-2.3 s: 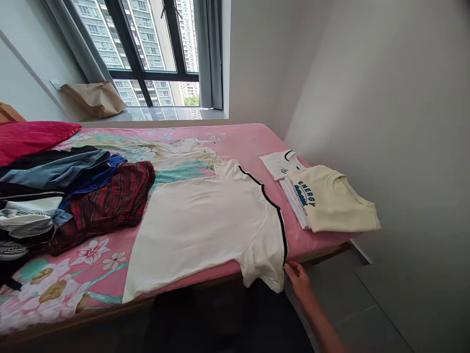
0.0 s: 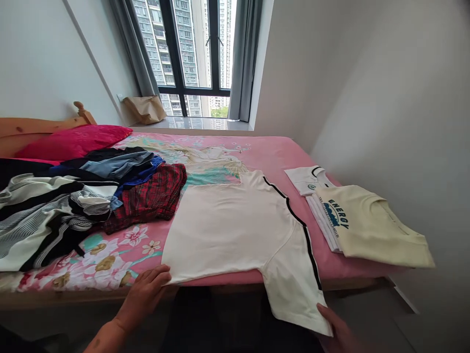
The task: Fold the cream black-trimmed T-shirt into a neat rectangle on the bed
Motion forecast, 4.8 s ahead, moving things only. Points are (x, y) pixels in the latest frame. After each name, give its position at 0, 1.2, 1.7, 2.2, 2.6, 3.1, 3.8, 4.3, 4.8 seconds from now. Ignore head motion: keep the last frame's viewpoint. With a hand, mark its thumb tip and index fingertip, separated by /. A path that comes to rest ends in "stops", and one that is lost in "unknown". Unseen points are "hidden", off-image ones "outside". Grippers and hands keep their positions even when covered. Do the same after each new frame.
cream black-trimmed T-shirt: (234, 228) (229, 209) (232, 211) stops
left hand: (166, 281)/(170, 278) (179, 223)/(176, 227) unknown
right hand: (318, 304)/(308, 304) (303, 193)/(294, 196) (303, 227)/(303, 222) (301, 227)/(303, 228) (300, 228)/(303, 231) (301, 226)/(305, 230) (277, 232)/(274, 220) (267, 229)/(261, 225) (261, 233)/(263, 221)

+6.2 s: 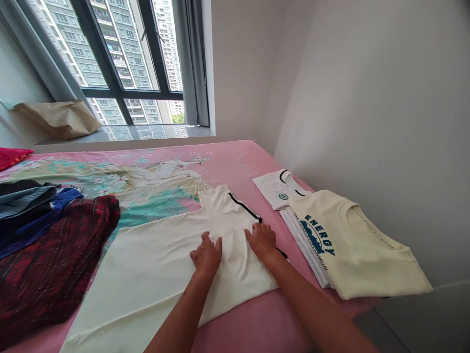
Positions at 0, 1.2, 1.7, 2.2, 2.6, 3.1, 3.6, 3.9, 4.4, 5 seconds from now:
left hand: (216, 239)/(208, 234) (220, 256)/(229, 250) (227, 261)/(227, 244) (231, 261)/(226, 244) (232, 254)/(223, 236) (216, 258)/(209, 238) (131, 235)/(130, 228) (128, 236)/(130, 227) (128, 237)/(134, 229) (115, 242)/(120, 241)
right hand: (248, 229)/(253, 229) (245, 243)/(239, 242) (267, 255)/(258, 252) (267, 279)/(272, 256) (234, 252)/(235, 235) (231, 254)/(237, 234) (232, 256)/(237, 236) (228, 223)/(230, 219) (219, 198)/(217, 194) (230, 195)/(226, 194)

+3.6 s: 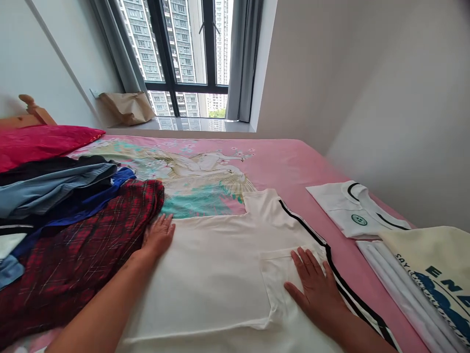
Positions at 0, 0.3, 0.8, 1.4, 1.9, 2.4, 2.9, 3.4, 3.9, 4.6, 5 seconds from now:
cream black-trimmed T-shirt: (231, 284) (228, 271) (227, 275) (235, 284) (239, 333) (242, 325) (244, 318) (241, 319) (242, 321) (243, 317) (243, 317)
left hand: (174, 224)/(173, 215) (171, 223)/(173, 213) (171, 224)/(176, 216) (161, 229)/(164, 229) (123, 304)/(136, 306) (127, 302)/(139, 287) (155, 252)/(148, 264) (159, 255)/(153, 262) (148, 256)/(150, 249) (175, 281)/(173, 260) (172, 272)/(170, 251)
right hand: (288, 283)/(293, 255) (286, 237)/(285, 231) (265, 200)/(263, 195) (298, 202)/(290, 200) (347, 296)/(339, 299) (332, 339)/(310, 320) (331, 345)/(301, 315) (311, 339)/(288, 318) outside/(287, 336) (283, 284)/(284, 264) (289, 281)/(284, 262)

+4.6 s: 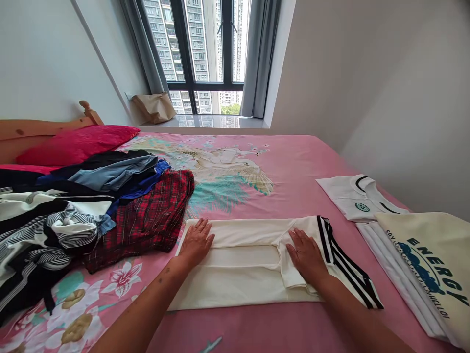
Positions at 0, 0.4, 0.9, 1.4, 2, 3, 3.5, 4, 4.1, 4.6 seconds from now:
cream black-trimmed T-shirt: (261, 259) (261, 259) (261, 259) (260, 247) (257, 243) (263, 249) (266, 255) stops
left hand: (211, 236)/(207, 224) (208, 231)/(204, 219) (220, 235)/(217, 220) (255, 238)/(250, 223) (293, 259)/(292, 238) (290, 280)/(300, 275) (286, 275)/(291, 284) (294, 268)/(292, 245) (289, 275)/(283, 244) (248, 245)/(240, 229)
right hand: (289, 245)/(291, 233) (294, 242)/(291, 231) (297, 238)/(295, 226) (325, 214)/(325, 221) (318, 214)/(315, 213) (336, 245)/(325, 230) (361, 293)/(346, 288) (326, 263)/(319, 244) (326, 263)/(322, 242) (302, 270)/(297, 247)

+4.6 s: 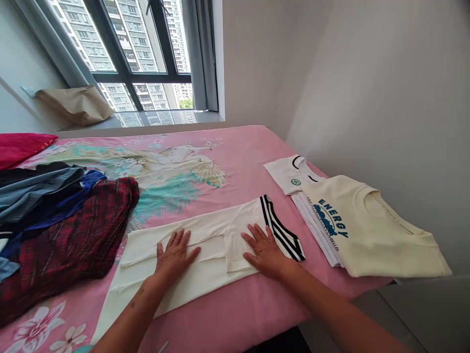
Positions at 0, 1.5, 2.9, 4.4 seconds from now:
cream black-trimmed T-shirt: (209, 253) (202, 255) (205, 253) (201, 259)
left hand: (197, 247)/(190, 232) (143, 230)/(144, 237) (176, 251)/(172, 236) (102, 324)/(119, 296)
right hand: (245, 254)/(242, 235) (243, 202)/(246, 205) (222, 244)/(230, 224) (139, 279)/(143, 262)

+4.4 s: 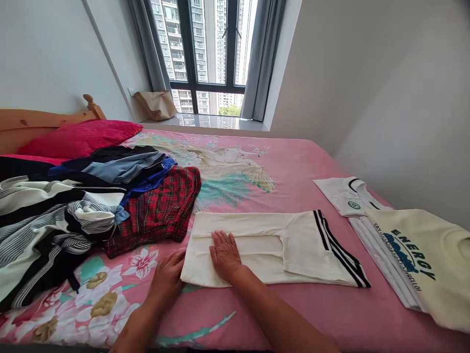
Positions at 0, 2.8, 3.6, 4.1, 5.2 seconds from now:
cream black-trimmed T-shirt: (264, 247) (311, 238) (311, 238) (313, 242) (313, 245)
left hand: (185, 271)/(194, 255) (341, 245)/(332, 229) (279, 272)/(297, 254) (272, 265)/(293, 260) (269, 258)/(286, 252)
right hand: (212, 246)/(211, 234) (387, 236)/(358, 225) (394, 291)/(379, 283) (358, 263)/(356, 264) (355, 264)/(355, 264)

